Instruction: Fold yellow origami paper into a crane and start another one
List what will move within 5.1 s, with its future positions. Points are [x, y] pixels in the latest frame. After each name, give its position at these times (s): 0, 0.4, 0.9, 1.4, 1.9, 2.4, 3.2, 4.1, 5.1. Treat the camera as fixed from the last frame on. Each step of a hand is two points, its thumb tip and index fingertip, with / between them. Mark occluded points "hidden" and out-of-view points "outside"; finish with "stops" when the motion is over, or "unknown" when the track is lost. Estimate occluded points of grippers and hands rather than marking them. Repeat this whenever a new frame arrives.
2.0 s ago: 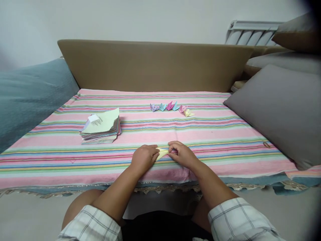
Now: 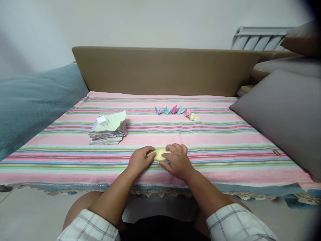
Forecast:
left hand: [155, 153]/[155, 150] [152, 153]/[150, 156] [150, 154]/[152, 155] [146, 157]/[154, 155] [154, 160]/[153, 161] [153, 158]/[150, 162] [150, 161]/[153, 157] [157, 177]/[160, 172] [156, 177]/[159, 169]

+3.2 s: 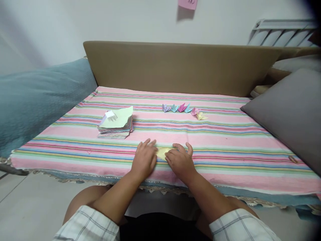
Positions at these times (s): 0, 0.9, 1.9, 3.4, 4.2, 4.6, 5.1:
left hand: [156, 158]/[159, 154] [162, 173]/[165, 169] [161, 173]/[164, 166] [159, 174]/[153, 153] [163, 175]/[169, 161] [164, 175]/[169, 162] [170, 174]/[168, 163]
right hand: [167, 156]/[166, 158] [167, 157]/[166, 161] [167, 158]/[167, 161] [168, 158]/[168, 161] [169, 156]/[167, 159] [177, 150]/[175, 145] [175, 152]/[173, 145]

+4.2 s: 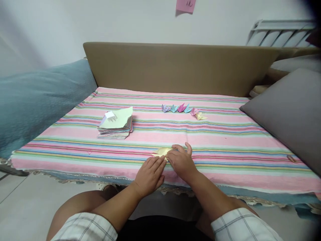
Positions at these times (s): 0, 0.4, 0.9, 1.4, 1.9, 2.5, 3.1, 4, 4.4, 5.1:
left hand: [163, 175]/[168, 161] [164, 175]/[169, 161] [169, 174]/[168, 162] [169, 173]/[168, 161] [163, 165]/[163, 162] [164, 155]/[166, 149] [165, 155]/[166, 150] [162, 156]/[163, 149] [159, 155]/[160, 150] [154, 157]/[156, 150]
right hand: [168, 156]/[166, 158] [176, 150]/[175, 145] [175, 152]/[173, 145] [170, 156]/[165, 151] [170, 156]/[165, 151] [170, 155]/[167, 153] [171, 153]/[167, 151] stops

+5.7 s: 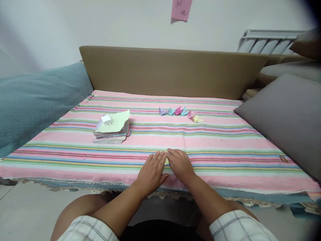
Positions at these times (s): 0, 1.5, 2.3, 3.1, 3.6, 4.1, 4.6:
right hand: [169, 158]/[164, 153] [175, 161]/[171, 157] [178, 159]/[181, 156] [174, 152]/[177, 159] [173, 152]/[176, 158] [174, 151]/[176, 157] [171, 151]/[173, 155]

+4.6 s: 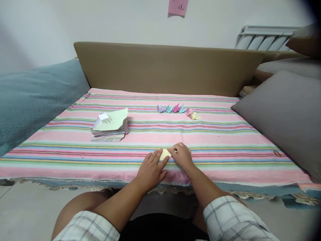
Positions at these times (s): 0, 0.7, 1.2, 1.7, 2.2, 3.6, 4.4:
right hand: [169, 148]/[171, 152] [172, 145]/[174, 154] [171, 148]/[173, 153] [175, 146]/[174, 153] [173, 148]/[175, 155] [160, 173]/[160, 153] [160, 170]/[161, 150]

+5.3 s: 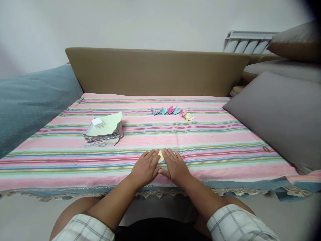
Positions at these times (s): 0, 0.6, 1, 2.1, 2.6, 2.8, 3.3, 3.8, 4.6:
left hand: [160, 167]/[161, 157] [160, 177]/[161, 161] [160, 177]/[161, 162] [146, 177]/[144, 162] [171, 180]/[164, 155] [169, 179]/[163, 155] [163, 174]/[163, 156] [157, 182]/[162, 163] [157, 182]/[161, 163]
right hand: [159, 169]/[161, 152] [164, 175]/[163, 156] [168, 163]/[174, 147] unknown

